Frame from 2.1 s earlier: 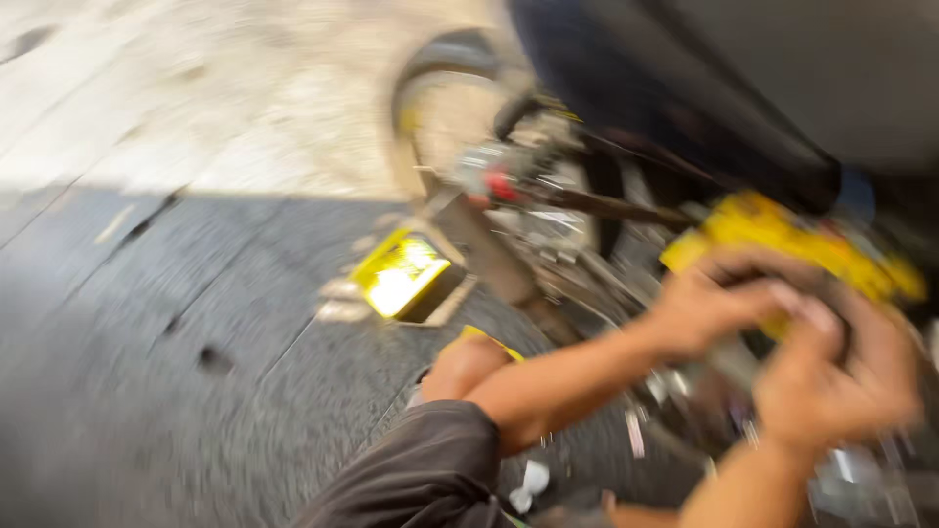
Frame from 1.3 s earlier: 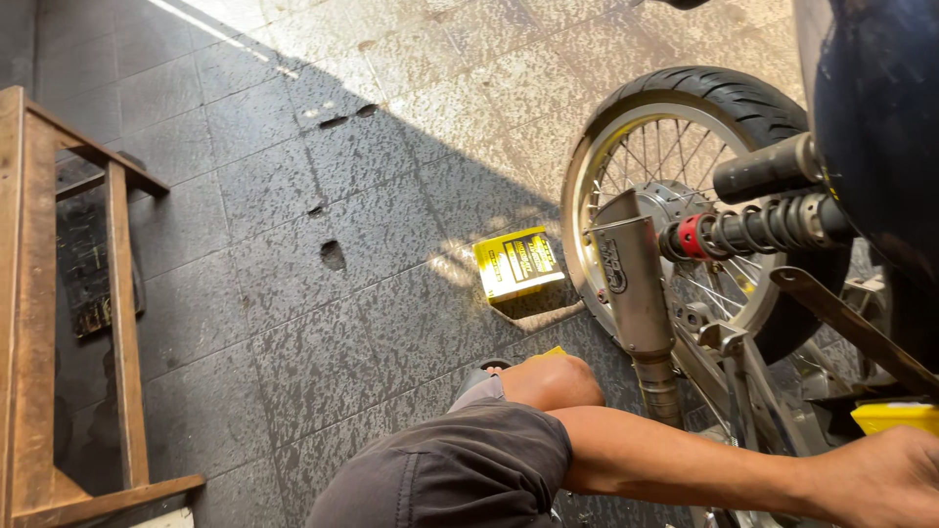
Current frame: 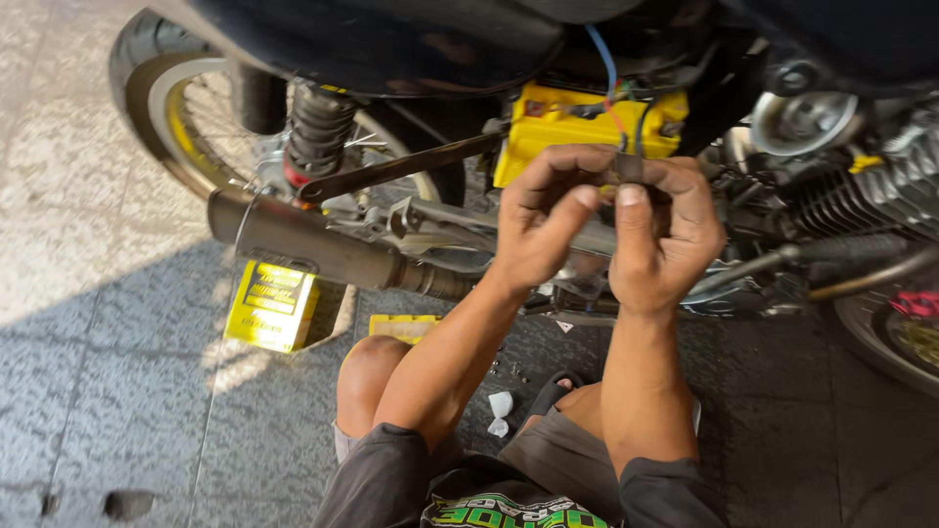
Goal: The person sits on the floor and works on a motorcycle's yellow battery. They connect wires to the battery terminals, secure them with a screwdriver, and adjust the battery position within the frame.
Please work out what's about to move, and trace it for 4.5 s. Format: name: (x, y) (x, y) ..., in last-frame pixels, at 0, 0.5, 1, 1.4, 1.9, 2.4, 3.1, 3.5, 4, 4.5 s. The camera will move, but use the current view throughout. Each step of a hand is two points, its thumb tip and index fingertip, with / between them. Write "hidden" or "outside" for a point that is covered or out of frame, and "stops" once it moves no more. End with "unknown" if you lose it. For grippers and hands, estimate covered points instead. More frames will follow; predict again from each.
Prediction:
small grey sandpaper strip: (628, 169) (707, 157) (716, 142) (649, 159) (664, 149) (654, 155) (663, 149) (668, 146) (655, 150) (679, 151)
green wire with ring terminal: (610, 188) (664, 148) (647, 156) (625, 145) (629, 150) (621, 146) (623, 148) (624, 145) hidden hidden
red wire with ring terminal: (607, 106) (607, 106) (607, 106) (607, 106) (607, 106) (607, 106) (607, 106) (607, 106) (607, 106) (576, 134)
left hand: (601, 188)/(604, 166) (654, 163)/(652, 147) (644, 176)/(640, 160) (641, 179)/(638, 164) (640, 177)/(638, 164) (639, 180)/(639, 169) (638, 179)/(637, 167) (636, 177)/(637, 164) (614, 184)/(596, 134) (569, 147)/(572, 109)
right hand: (633, 188)/(638, 175) (690, 178)/(705, 159) (704, 165)/(715, 150) (662, 176)/(674, 160) (663, 176)/(674, 164) (664, 176)/(674, 162) (661, 174)/(673, 158) (663, 176)/(669, 162) (655, 168)/(662, 156) (671, 176)/(685, 156)

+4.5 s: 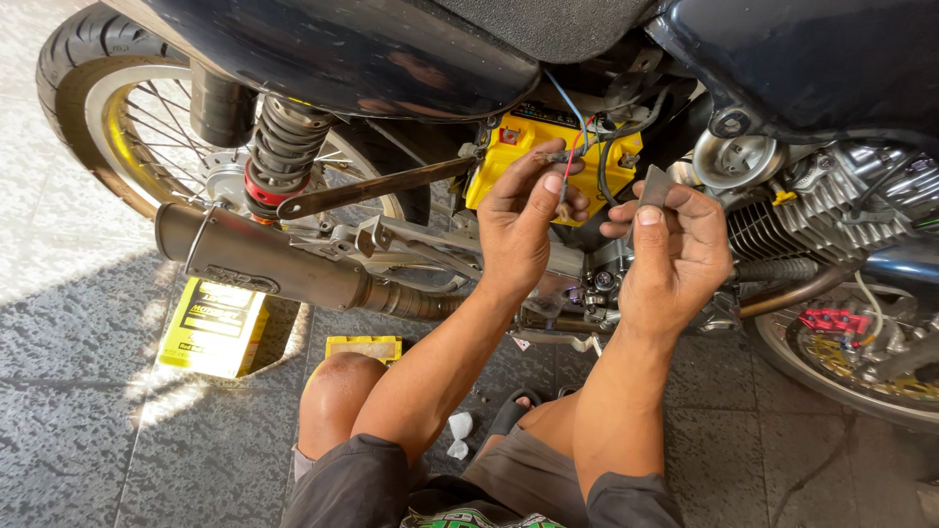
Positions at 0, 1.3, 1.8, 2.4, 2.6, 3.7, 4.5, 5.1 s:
small grey sandpaper strip: (656, 186) (528, 108) (490, 129) (508, 67) (578, 99) (484, 380) (490, 356) (490, 356)
red wire with ring terminal: (568, 167) (553, 140) (543, 159) (551, 140) (537, 128) hidden hidden hidden
left hand: (554, 178)/(555, 142) (558, 150)/(563, 136) (555, 141)/(560, 137) (561, 145)/(572, 128) (544, 147)/(557, 125) (230, 297)/(269, 293) (178, 340)/(222, 338) (186, 300)/(235, 300)
right hand: (649, 209)/(661, 191) (533, 85)/(527, 79) (487, 121)/(479, 113) (515, 53)/(495, 47) (599, 123)/(583, 110) (482, 381)/(485, 380) (458, 374)/(465, 365) (451, 374)/(452, 371)

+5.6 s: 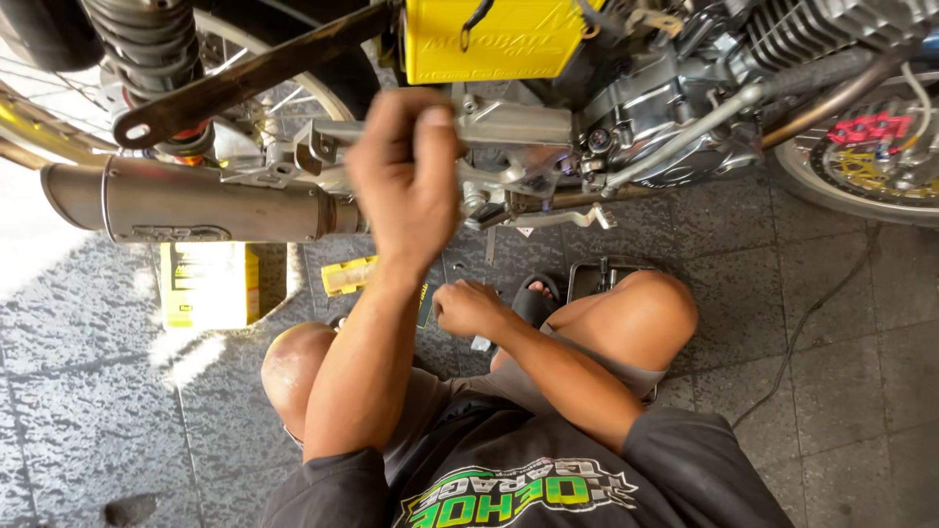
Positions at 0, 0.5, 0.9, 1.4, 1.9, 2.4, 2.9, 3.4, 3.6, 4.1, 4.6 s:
black battery cable with metal lug: (590, 18) (590, 18) (606, 24) (617, 4) outside (647, 7) (646, 11) (629, 20) (617, 21) outside outside
small silver terminal bolt: hidden hidden hidden hidden (690, 49) (702, 14) (684, 22) (660, 35) (657, 28) outside outside
left hand: (438, 112)/(450, 116) (592, 53)/(581, 27) (607, 59)/(604, 58) (640, 14)/outside outside outside outside (644, 5)/(641, 4) (632, 21)/(635, 13) (607, 11)/outside outside
right hand: (445, 312)/(438, 315) (743, 61)/(745, 42) (678, 42)/(680, 17) (639, 51)/(644, 30) (665, 69)/(686, 50) (678, 36)/(710, 23) (663, 39)/(684, 20) (634, 50)/(655, 34) (626, 46)/(648, 30) (618, 17)/outside outside

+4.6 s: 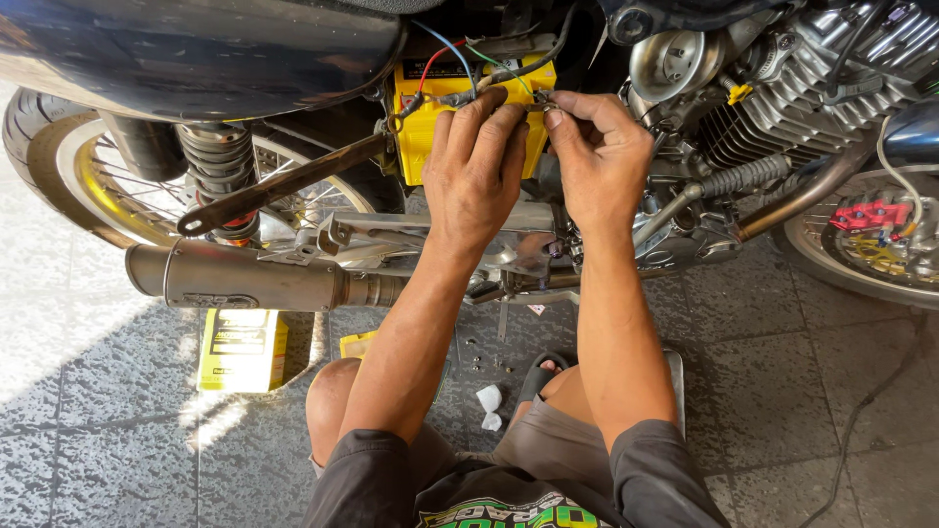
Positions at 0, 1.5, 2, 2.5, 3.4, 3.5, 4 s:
black battery cable with metal lug: (528, 106) hidden hidden hidden (550, 100) (551, 103) hidden
small silver terminal bolt: (549, 106) hidden hidden hidden (574, 91) (576, 93) hidden

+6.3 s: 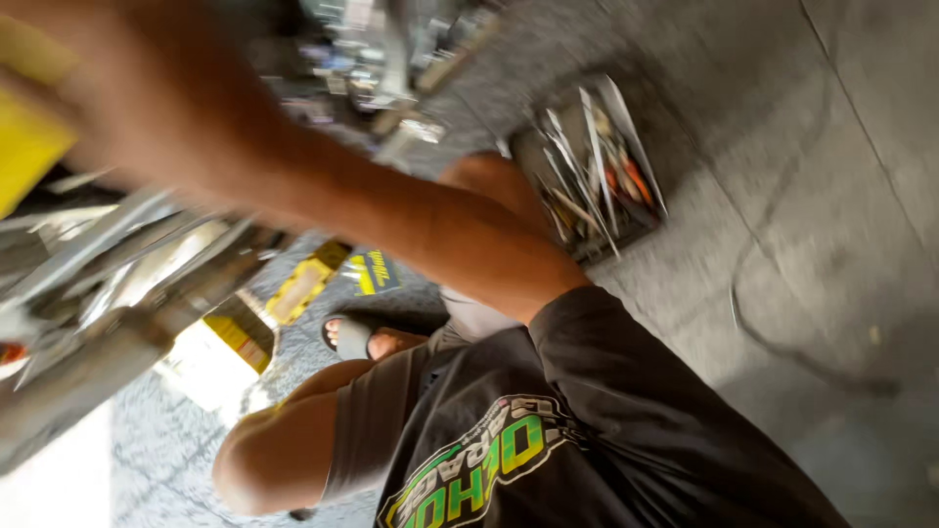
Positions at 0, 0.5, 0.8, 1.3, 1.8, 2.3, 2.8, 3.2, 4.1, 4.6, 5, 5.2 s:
screwdriver with red and black handle: (631, 173) (625, 184) (621, 180) (622, 181) outside outside hidden hidden hidden hidden hidden hidden
right hand: outside (618, 201)/(631, 180) (601, 197)/(623, 168) (597, 198)/(624, 184) outside outside unknown

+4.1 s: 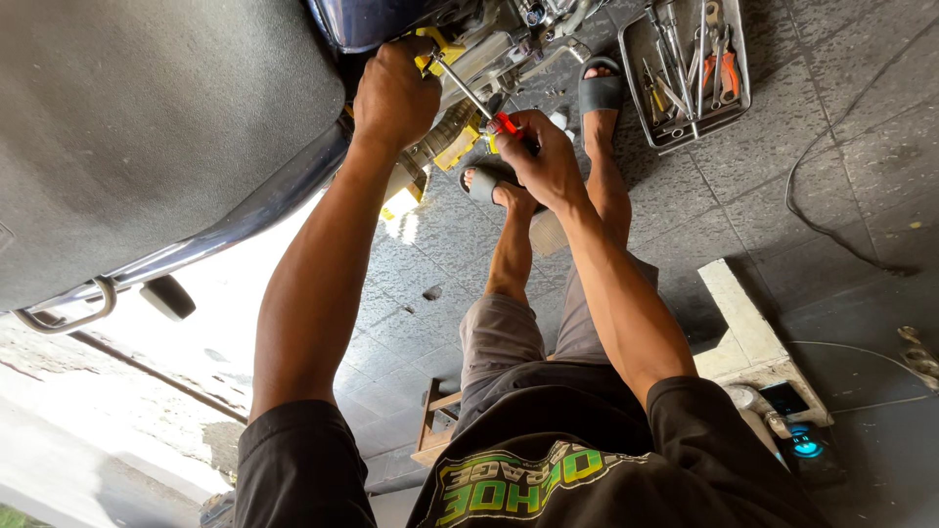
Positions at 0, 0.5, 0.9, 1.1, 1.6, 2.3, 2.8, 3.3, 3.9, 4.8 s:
screwdriver with red and black handle: (500, 123) (503, 122) (497, 128) (500, 124) (500, 121) (500, 112) (485, 110) (507, 111) (491, 120) (483, 130)
left hand: (424, 80)/(430, 42) (418, 83)/(428, 41) (428, 85)/(424, 39) (422, 91)/(420, 31) (445, 80)/(413, 25) (471, 71)/(482, 85) (441, 79)/(442, 79) (478, 66)/(424, 15) (440, 73)/(428, 30) (435, 73)/(421, 58)
right hand: (500, 140)/(504, 125) (494, 135)/(501, 105) (492, 147)/(497, 118) (493, 147)/(506, 113) (488, 138)/(499, 98) (496, 148)/(504, 105) (505, 126)/(493, 109) (526, 108)/(501, 122) (494, 134)/(486, 124) (498, 140)/(479, 142)

